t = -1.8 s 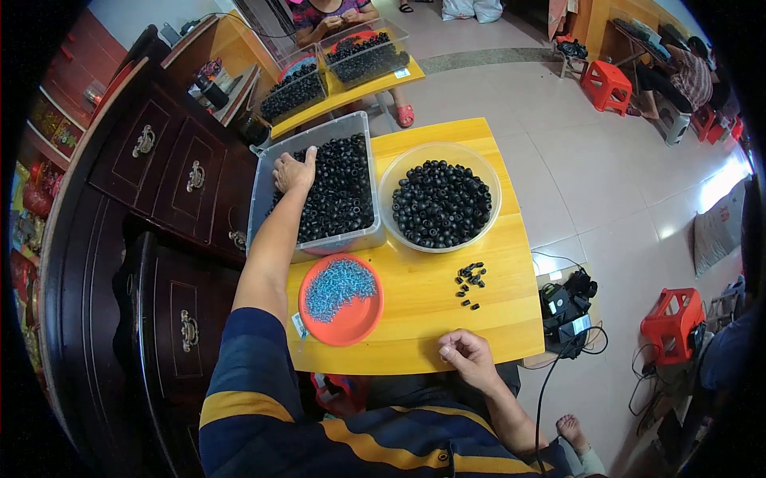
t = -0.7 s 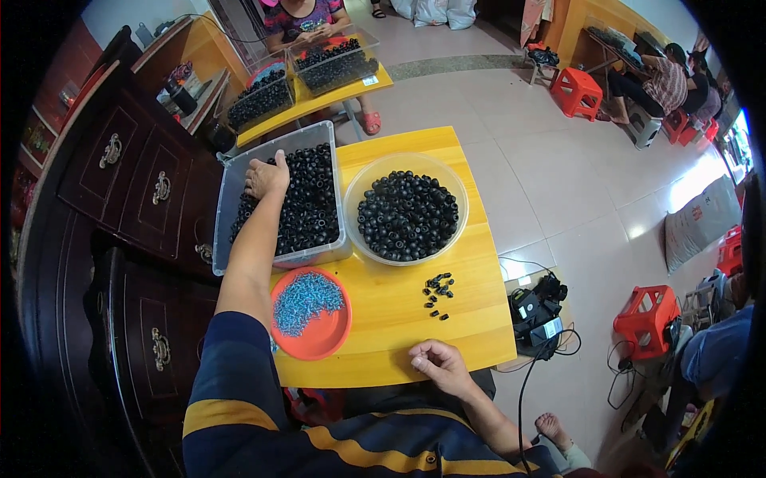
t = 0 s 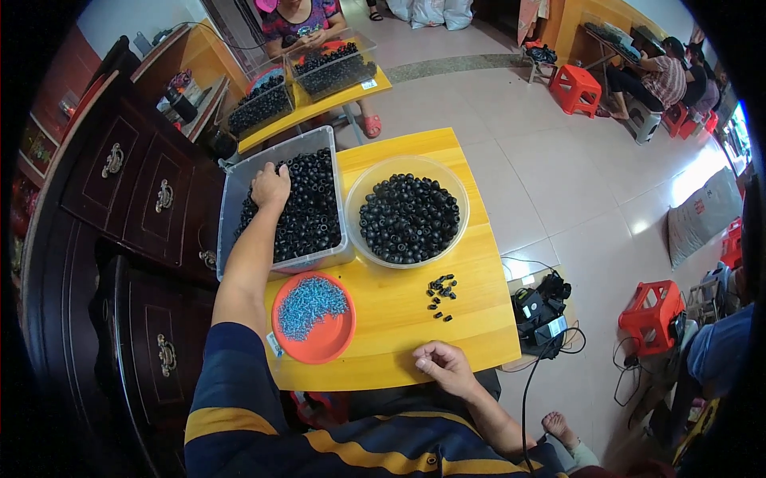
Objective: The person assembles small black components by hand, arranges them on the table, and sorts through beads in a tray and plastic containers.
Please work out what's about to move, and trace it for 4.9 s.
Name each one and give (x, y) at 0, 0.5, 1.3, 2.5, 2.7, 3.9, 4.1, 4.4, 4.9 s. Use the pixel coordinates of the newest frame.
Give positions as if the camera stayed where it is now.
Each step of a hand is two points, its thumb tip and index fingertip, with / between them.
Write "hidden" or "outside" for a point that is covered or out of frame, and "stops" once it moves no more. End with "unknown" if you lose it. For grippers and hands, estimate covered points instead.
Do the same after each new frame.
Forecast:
handful of black plastic caps: (270, 182) (275, 183) (272, 177) (401, 312) (404, 317) (420, 319) (418, 321) (418, 321) (423, 308)
left hand: (284, 167)/(272, 169) (289, 174)/(278, 173) (291, 165)/(283, 167) (420, 311)/(411, 299) (422, 318)/(414, 304) (405, 302)/(408, 271) (385, 317)/(383, 287) (387, 317)/(378, 290) (405, 292)/(405, 262)
right hand: (419, 363)/(416, 358) (417, 360)/(413, 355) (416, 355)/(412, 352) (449, 323)/(453, 313) (455, 311)/(460, 300) (451, 291)/(435, 267) (448, 298)/(442, 279) (440, 300)/(440, 287) (443, 300)/(441, 290)

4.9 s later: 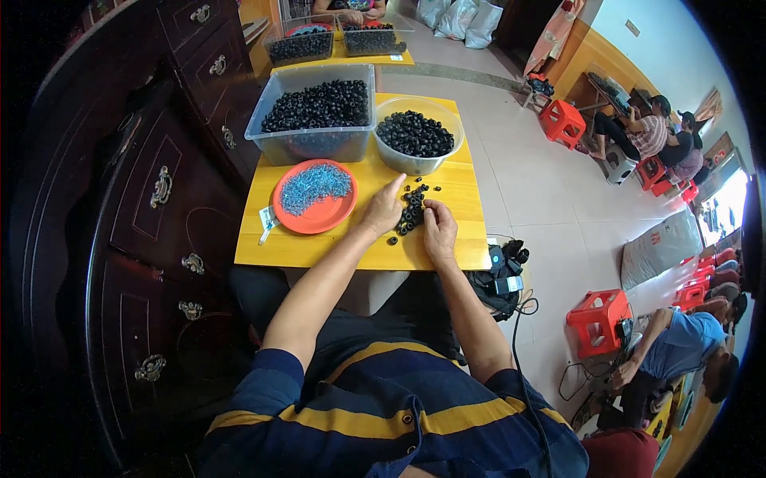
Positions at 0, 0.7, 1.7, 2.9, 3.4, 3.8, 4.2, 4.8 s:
left hand: (397, 199)/(402, 175) (394, 203)/(399, 176) (373, 202)/(379, 179) (340, 205)/(336, 200) (339, 199)/(338, 198) (338, 206)/(341, 202) stops
right hand: (428, 210)/(427, 202) (427, 209)/(427, 202) (430, 211)/(429, 204) (440, 196)/(441, 195) (446, 211)/(445, 206) (436, 222)/(436, 215) stops

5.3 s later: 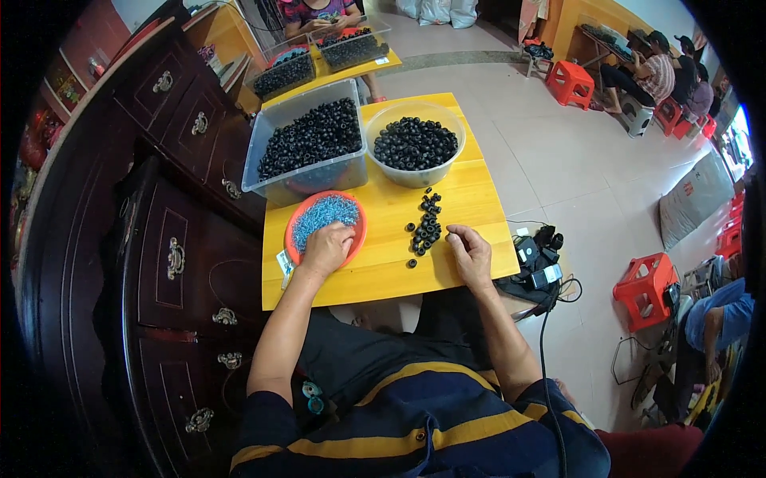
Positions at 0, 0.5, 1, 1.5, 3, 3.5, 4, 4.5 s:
tiny blue pin: hidden (342, 230) (334, 233) (399, 253) (403, 257) (402, 256) (417, 251) (413, 252)
left hand: (349, 240)/(353, 232) (340, 238)/(345, 232) (335, 236)/(336, 231) (398, 255)/(397, 252) (399, 259)/(400, 257) (398, 258)/(399, 256) (413, 254)/(414, 250) (408, 255)/(409, 252)
right hand: (452, 237)/(451, 229) (451, 236)/(450, 229) (453, 235)/(451, 228) (437, 247)/(436, 239) (427, 259)/(428, 249) (417, 265)/(424, 255) (423, 263)/(425, 252) (423, 262)/(422, 248)

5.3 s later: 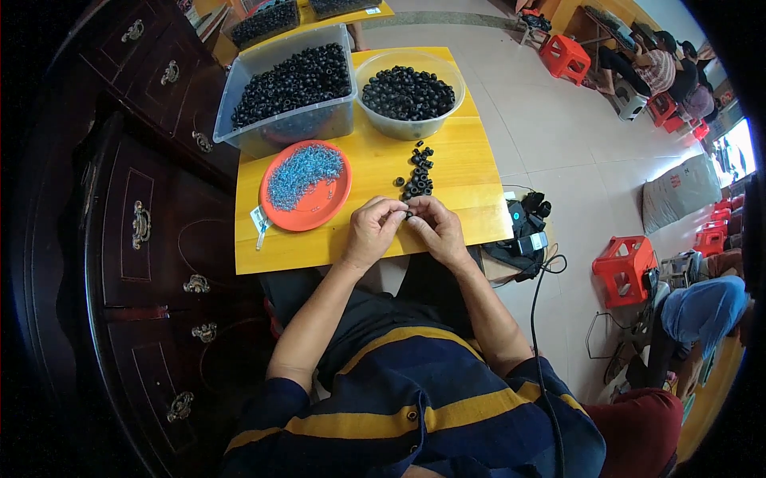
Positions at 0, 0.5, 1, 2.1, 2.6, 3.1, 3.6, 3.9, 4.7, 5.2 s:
black ring-shaped cap: (409, 214) (436, 201) (455, 195) (413, 219) (412, 219) (414, 221) (411, 233) (409, 232) (413, 233) (416, 235)
small black cylindrical insert: hidden (427, 206) (425, 207) (406, 217) (409, 219) (413, 221) (410, 233) (408, 231) (411, 232) (414, 235)
left hand: (401, 213)/(403, 208) (409, 219)/(412, 201) (423, 213)/(424, 202) (399, 218)/(403, 209) (402, 224)/(405, 216) (406, 226)/(409, 220) (407, 246)/(417, 226) (409, 244)/(416, 228) (413, 245)/(417, 226) (418, 246)/(422, 229)
right hand: (412, 220)/(412, 205) (436, 206)/(435, 192) (458, 198)/(457, 188) (421, 218)/(417, 212) (420, 219)/(414, 212) (422, 217)/(412, 213) (419, 224)/(415, 215) (419, 224)/(418, 219) (421, 225)/(422, 220) (423, 228)/(423, 223)

